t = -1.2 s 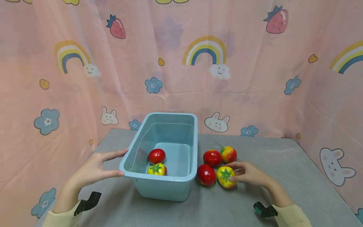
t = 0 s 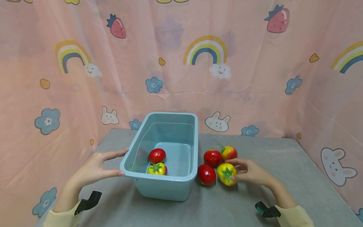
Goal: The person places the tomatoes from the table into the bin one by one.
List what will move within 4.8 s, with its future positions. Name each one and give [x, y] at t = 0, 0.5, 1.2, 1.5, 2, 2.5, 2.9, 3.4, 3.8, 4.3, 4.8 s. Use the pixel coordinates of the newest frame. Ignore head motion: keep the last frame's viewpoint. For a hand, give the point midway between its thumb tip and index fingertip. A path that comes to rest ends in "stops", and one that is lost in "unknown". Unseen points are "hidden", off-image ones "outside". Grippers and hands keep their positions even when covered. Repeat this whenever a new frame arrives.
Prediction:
yellow and red tomato: [227, 174] [227, 171] [226, 165] [225, 163] [224, 159] [224, 154] [223, 152] [221, 148] [217, 145] [211, 141] [206, 137]
right hand: [233, 169] [233, 166] [233, 161] [231, 158] [230, 154] [230, 150] [229, 147] [226, 144] [222, 141] [217, 137] [213, 134]

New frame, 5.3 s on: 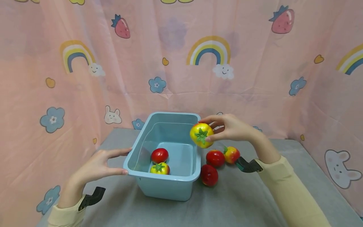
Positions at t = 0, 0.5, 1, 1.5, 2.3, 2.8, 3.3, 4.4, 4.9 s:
yellow and red tomato: [201, 135] [194, 135] [187, 133] [183, 174] stops
right hand: [208, 132] [200, 131] [193, 129] [188, 129] [203, 132] [211, 136] [216, 141] [219, 158] [220, 165]

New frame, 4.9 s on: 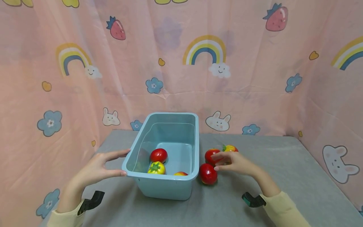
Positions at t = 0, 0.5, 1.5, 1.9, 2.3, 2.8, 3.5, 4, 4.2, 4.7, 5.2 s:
red tomato: [208, 174] [208, 174] [207, 174] [207, 174] [208, 174] [209, 171] [214, 164] [215, 158] [217, 155] [217, 150] [217, 145]
right hand: [218, 163] [218, 169] [214, 171] [214, 171] [215, 171] [217, 169] [221, 163] [223, 157] [224, 155] [224, 149] [223, 144]

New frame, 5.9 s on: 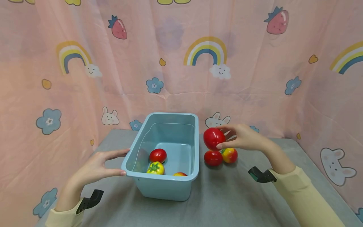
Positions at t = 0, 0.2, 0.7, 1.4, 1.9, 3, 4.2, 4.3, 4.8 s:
red tomato: [214, 139] [212, 137] [206, 135] [195, 133] [187, 132] [182, 153] stops
right hand: [221, 138] [219, 136] [213, 134] [204, 132] [196, 131] [199, 131] [221, 137] [222, 137] [227, 141]

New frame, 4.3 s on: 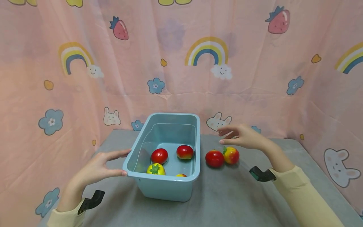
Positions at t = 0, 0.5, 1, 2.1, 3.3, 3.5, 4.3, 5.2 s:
right hand: [223, 138] [229, 141] [234, 143] [237, 147] [235, 154] [235, 154] [235, 154] [238, 150]

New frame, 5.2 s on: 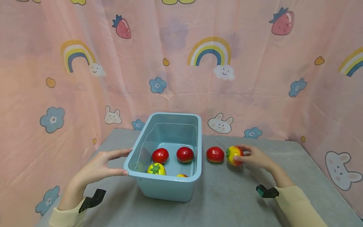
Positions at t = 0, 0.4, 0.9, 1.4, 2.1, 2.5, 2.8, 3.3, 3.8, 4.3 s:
yellow and red tomato: [235, 156] [236, 152] [234, 149] [233, 144] [228, 138] [224, 136] [220, 134] [212, 131] [203, 129] [194, 130]
right hand: [239, 151] [240, 148] [239, 145] [237, 140] [233, 136] [229, 133] [226, 132] [217, 129] [209, 127] [199, 127]

